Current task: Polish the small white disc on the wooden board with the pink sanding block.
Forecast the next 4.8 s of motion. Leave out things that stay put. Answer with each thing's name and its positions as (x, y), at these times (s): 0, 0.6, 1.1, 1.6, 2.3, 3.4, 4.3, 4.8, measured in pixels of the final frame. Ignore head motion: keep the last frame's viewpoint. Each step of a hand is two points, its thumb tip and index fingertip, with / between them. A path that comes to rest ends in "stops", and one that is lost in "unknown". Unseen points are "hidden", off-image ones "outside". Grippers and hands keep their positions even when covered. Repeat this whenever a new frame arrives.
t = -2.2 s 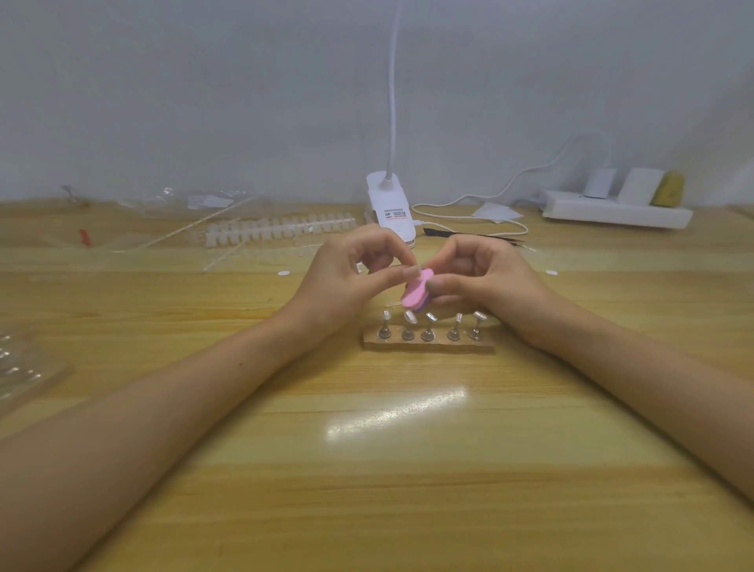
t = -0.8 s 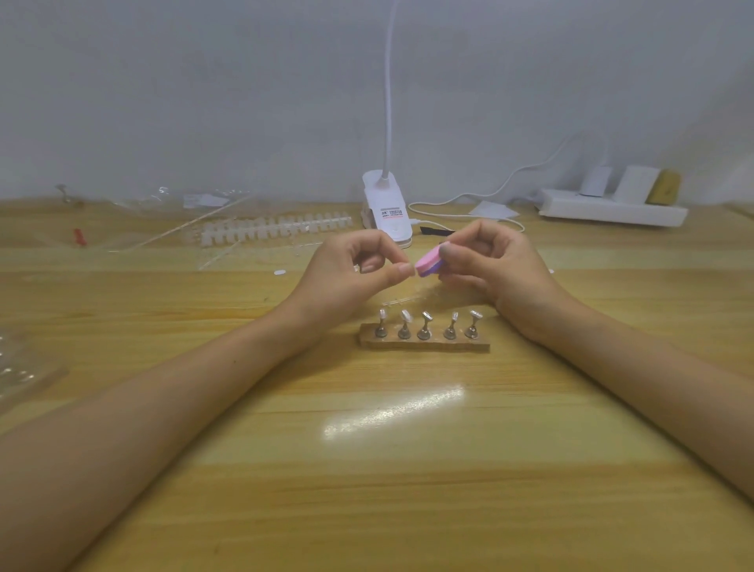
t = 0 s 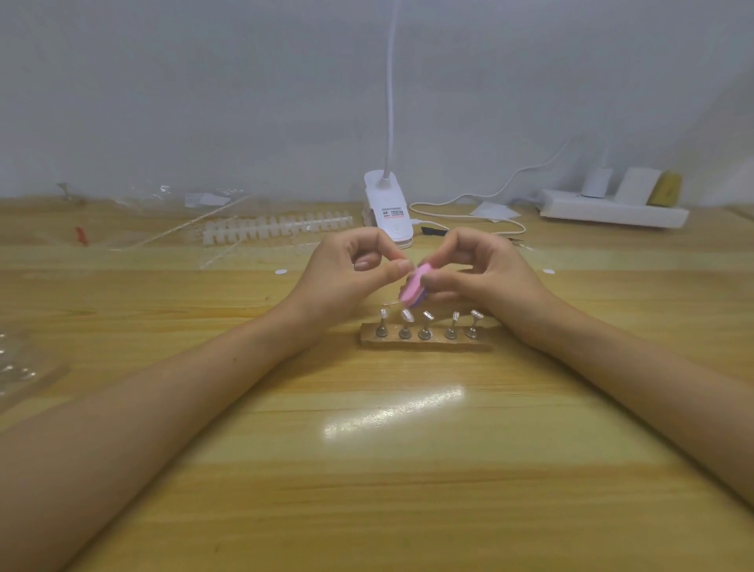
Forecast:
pink sanding block: (416, 287) (417, 284) (465, 265) (465, 265) hidden hidden hidden hidden
clear artificial nail tip: (413, 265) (416, 266) (413, 267) (419, 257) (423, 305) (426, 312) stops
left hand: (410, 261)/(400, 270) (415, 265)/(401, 273) (413, 271)/(406, 276) (429, 257)/(427, 268) (435, 322)/(434, 279) (437, 324)/(428, 265) (406, 309)/(412, 291) (424, 297)/(422, 288)
right hand: (422, 269)/(434, 267) (421, 276)/(432, 268) (462, 245)/(460, 229) (420, 277)/(419, 256) (426, 313)/(423, 305) (431, 290)/(427, 287) (442, 304)/(431, 282) (436, 309)/(427, 285)

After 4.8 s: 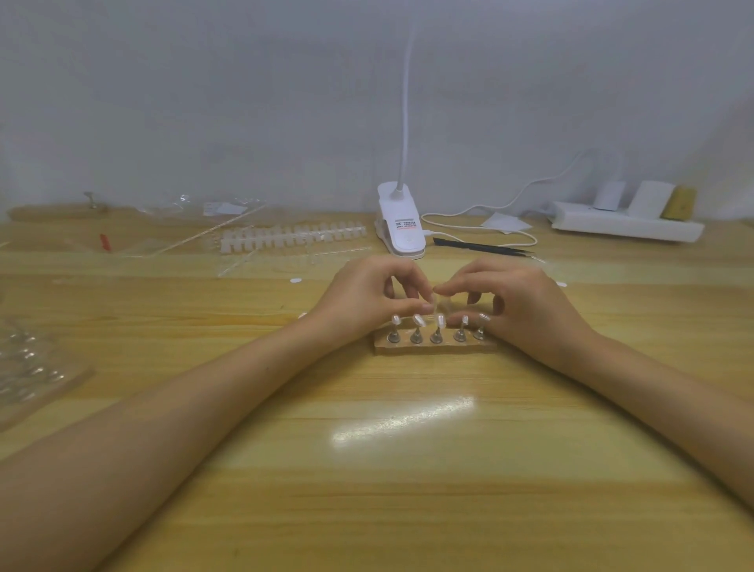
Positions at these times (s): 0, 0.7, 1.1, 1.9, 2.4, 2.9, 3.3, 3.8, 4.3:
pink sanding block: hidden hidden hidden (476, 279) (440, 293) (454, 276) (448, 284) (457, 273) (456, 274)
clear artificial nail tip: (434, 298) (437, 300) (422, 265) (425, 276) (428, 277) stops
left hand: (436, 308)/(435, 300) (434, 302)/(426, 305) (422, 267)/(414, 274) (427, 279)/(418, 278) (428, 280)/(424, 280) stops
right hand: (448, 321)/(439, 296) (457, 315)/(453, 301) (450, 310)/(447, 293) (481, 286)/(468, 269) (443, 303)/(439, 279) (456, 277)/(451, 268) (453, 278)/(448, 271) (461, 271)/(452, 263) (461, 271)/(453, 263)

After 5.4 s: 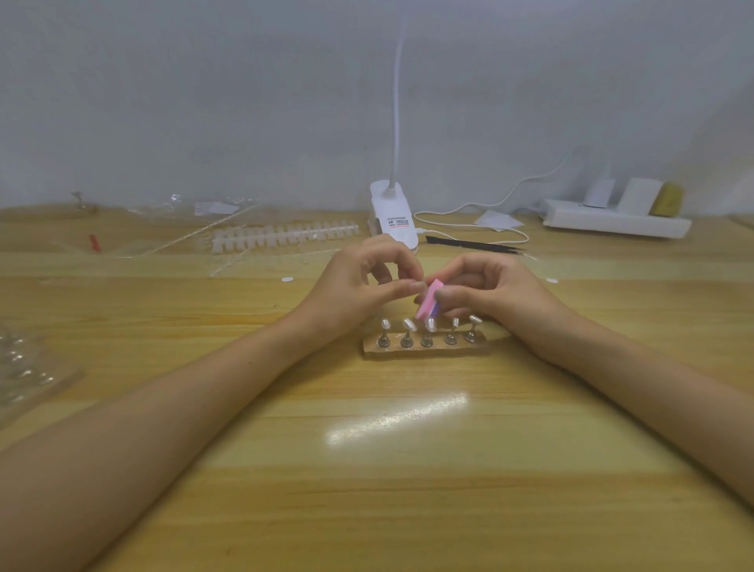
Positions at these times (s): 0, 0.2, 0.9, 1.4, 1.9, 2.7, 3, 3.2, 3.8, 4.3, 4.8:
pink sanding block: (430, 301) (429, 304) (441, 284) (443, 283) (442, 281) (426, 303) (426, 298) (428, 296) (434, 287) stops
right hand: (434, 288)/(429, 283) (435, 289)/(428, 286) (447, 276)/(441, 272) (448, 273)/(443, 272) (448, 273)/(441, 269) (433, 295)/(429, 285) (437, 291)/(431, 279) (438, 288)/(434, 276) (439, 283)/(437, 270) stops

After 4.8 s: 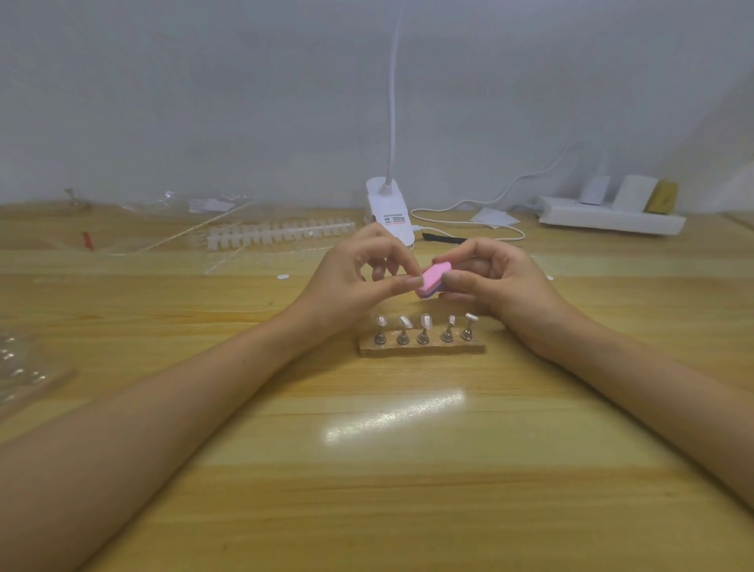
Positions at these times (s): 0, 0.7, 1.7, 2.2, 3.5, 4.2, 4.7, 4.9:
pink sanding block: (434, 280) (428, 284) (434, 279) (427, 285) (418, 306) stops
right hand: (439, 278)/(436, 267) (435, 282)/(433, 270) (440, 276)/(436, 264) (434, 282)/(430, 270) (428, 299)/(425, 285) stops

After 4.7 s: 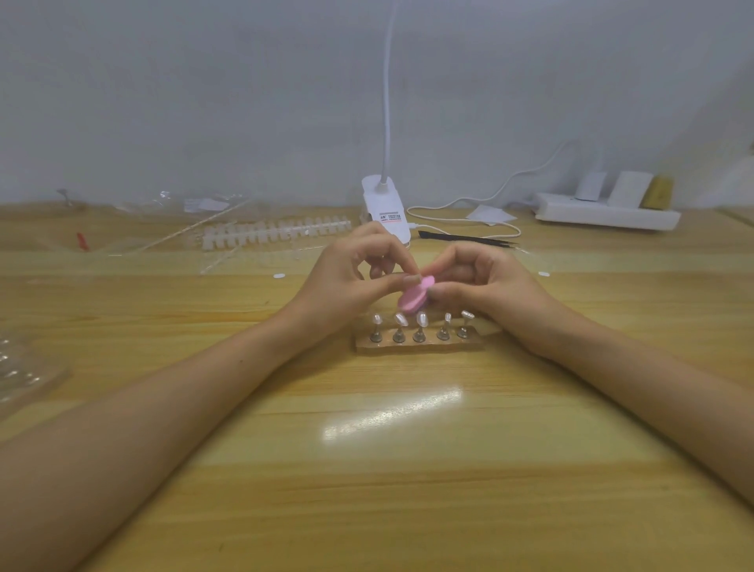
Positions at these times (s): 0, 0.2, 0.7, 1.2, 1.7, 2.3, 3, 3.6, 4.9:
pink sanding block: (416, 295) (415, 299) (418, 293) (423, 284) (426, 283) (420, 293) (433, 269) (416, 299) (424, 282)
right hand: (425, 291)/(425, 279) (426, 291)/(424, 280) (426, 289)/(423, 279) (431, 279)/(426, 269) (431, 279)/(429, 269) (429, 287)/(428, 276) (437, 270)/(434, 258) (425, 292)/(423, 280) (433, 277)/(428, 266)

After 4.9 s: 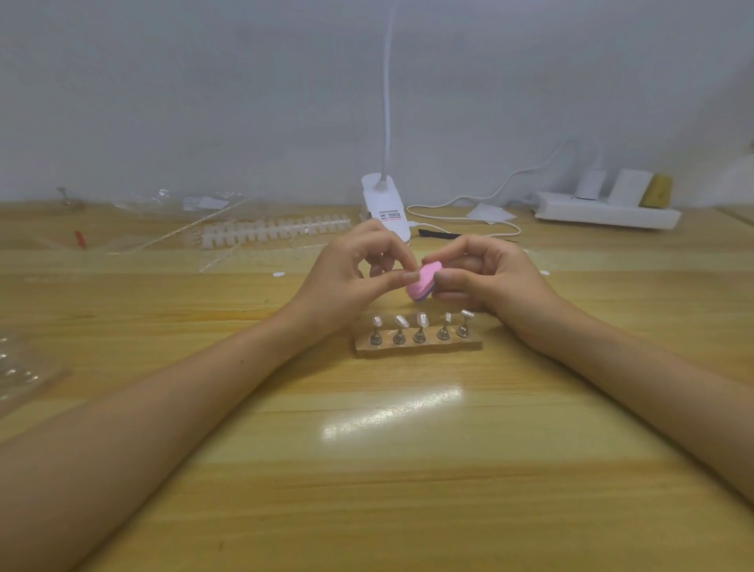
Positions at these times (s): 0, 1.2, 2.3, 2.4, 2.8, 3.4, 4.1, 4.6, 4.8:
pink sanding block: (424, 281) (417, 295) (424, 289) stops
clear artificial nail tip: (419, 272) (419, 274) (448, 241) (458, 273) (445, 316) stops
left hand: (417, 273)/(412, 273) (417, 276)/(411, 274) (454, 273)/(440, 247) (474, 337)/(457, 264) (470, 321)/(456, 267) (456, 312)/(442, 250) (458, 320)/(451, 248) (386, 321)/(400, 309) (388, 320)/(388, 310)
right hand: (433, 276)/(428, 264) (428, 286)/(420, 279) (443, 249)/(446, 235) (452, 279)/(456, 268) (440, 326)/(445, 315) (442, 327)/(443, 315) (456, 289)/(447, 297) (472, 269)/(450, 283) (469, 278)/(450, 282)

